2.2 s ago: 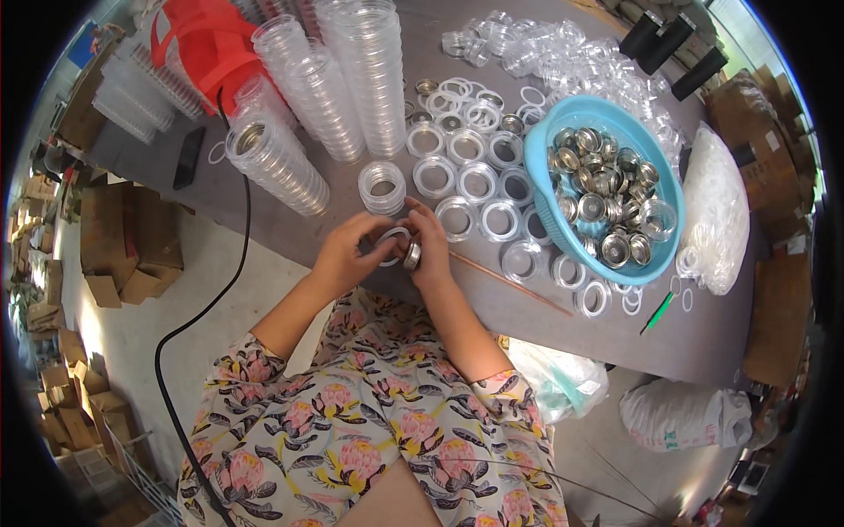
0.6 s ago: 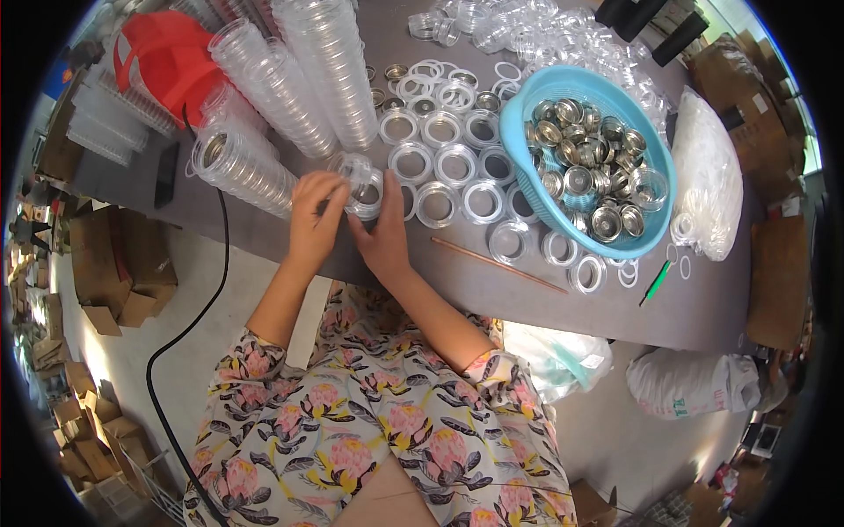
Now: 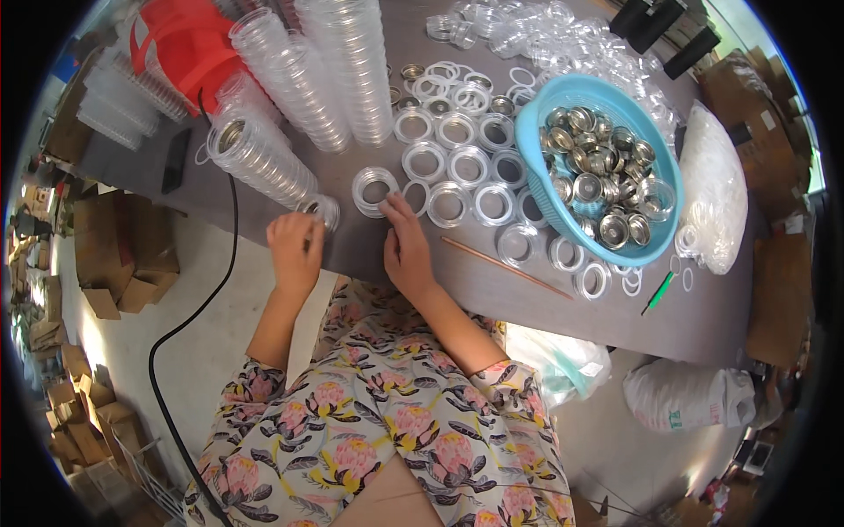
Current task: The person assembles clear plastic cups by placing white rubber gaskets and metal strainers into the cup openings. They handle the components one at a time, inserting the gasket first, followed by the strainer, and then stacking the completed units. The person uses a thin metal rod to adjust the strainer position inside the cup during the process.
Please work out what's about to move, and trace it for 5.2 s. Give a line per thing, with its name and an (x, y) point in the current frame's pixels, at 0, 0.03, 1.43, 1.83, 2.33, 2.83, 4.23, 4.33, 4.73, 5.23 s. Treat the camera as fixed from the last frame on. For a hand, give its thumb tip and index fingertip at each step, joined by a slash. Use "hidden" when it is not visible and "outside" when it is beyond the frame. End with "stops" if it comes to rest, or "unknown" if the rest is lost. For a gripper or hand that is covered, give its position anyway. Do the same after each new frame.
clear plastic cup: (374, 190) (374, 190) (374, 190) (374, 190) (374, 190) (374, 190) (375, 190) (375, 191) (313, 206) (316, 220)
metal strainer: hidden hidden hidden hidden hidden (453, 263) (374, 187) (373, 185) (309, 200) (315, 219)
metal strainer: hidden hidden hidden hidden hidden (469, 237) (397, 259) (387, 260) (389, 259) (400, 257)
left hand: (320, 228)/(318, 212) (328, 232)/(322, 214) (365, 256)/(364, 242) (362, 255)/(362, 244) (365, 258)/(366, 247) (441, 280)/(451, 248) (376, 206)/(377, 196) (375, 204)/(376, 197) (316, 223)/(317, 208) (371, 234)/(377, 217)
right hand: (392, 231)/(387, 205) (395, 236)/(387, 213) (580, 194)/(578, 172) (597, 163)/(601, 157) (625, 146)/(622, 145) (452, 238)/(447, 237) (389, 231)/(404, 202) (377, 236)/(401, 199) (383, 234)/(400, 208) (410, 228)/(399, 222)

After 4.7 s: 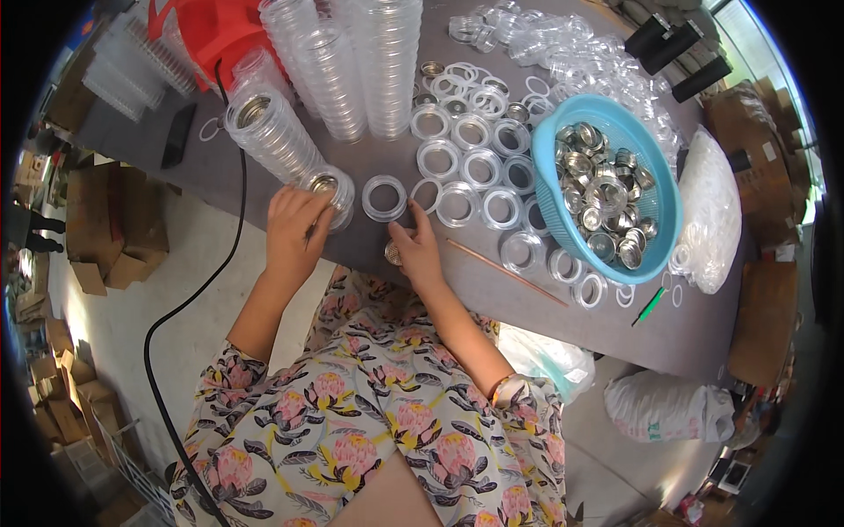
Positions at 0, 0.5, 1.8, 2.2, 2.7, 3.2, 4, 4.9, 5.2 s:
clear plastic cup: (384, 198) (383, 196) (385, 239) (385, 240) (396, 237) (366, 223) (321, 206) (218, 83) (229, 73)
metal strainer: (323, 186) (326, 206) (326, 206) (326, 206) (326, 206) (326, 206) hidden hidden hidden
metal strainer: (394, 253) (407, 251) (412, 258) (385, 240) (397, 235) (370, 221) (323, 204) (215, 82) (227, 72)
left hand: (328, 210)/(331, 195) (381, 226)/(390, 209) (401, 269)/(405, 252) (382, 265)/(390, 247) (394, 268)/(398, 249) (374, 256)/(375, 234) (340, 229)/(300, 194) (251, 126)/(192, 65) (260, 119)/(204, 57)
right hand: (391, 227)/(408, 203) (420, 224)/(409, 216) (431, 238)/(424, 221) (418, 249)/(416, 231) (413, 267)/(418, 229) (431, 253)/(442, 226) (417, 262)/(419, 236) (408, 263)/(413, 239) (407, 264)/(410, 241)

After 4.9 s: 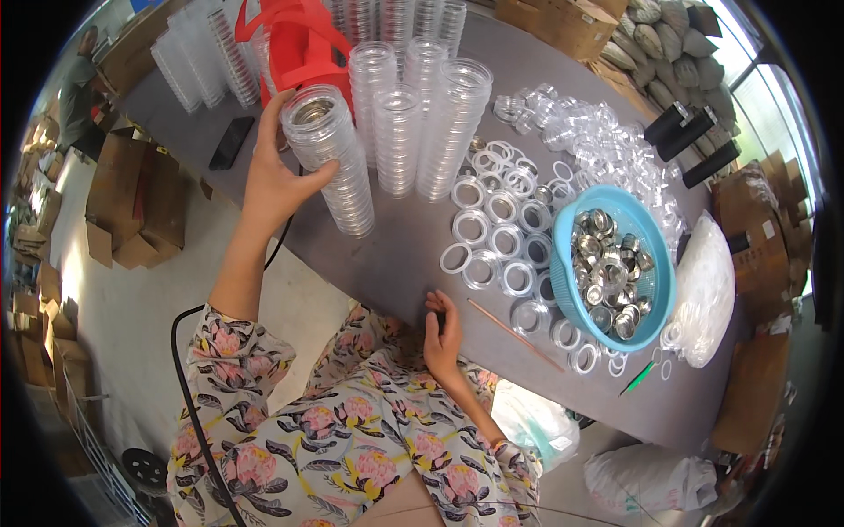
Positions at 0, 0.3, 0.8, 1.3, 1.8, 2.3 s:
clear plastic cup: (314, 115) (324, 109) (328, 115) (324, 121) (329, 131) (356, 135)
metal strainer: (313, 113) (324, 108) (328, 115) (324, 121) (329, 130) (355, 135)
tall stack of clear cups with strainers: (335, 171) (335, 171) (342, 169) (338, 169) (341, 175) (357, 183)
left hand: (335, 163)/(295, 89) (343, 159)/(306, 86) (349, 175)/(298, 121) (370, 230)/(341, 198) (379, 241)/(350, 202) (379, 247)/(355, 210)
right hand: (430, 314)/(438, 294) (429, 314)/(436, 295) (428, 315)/(436, 296) (404, 285)/(432, 250) (319, 177)/(322, 124) (336, 195)/(347, 124)

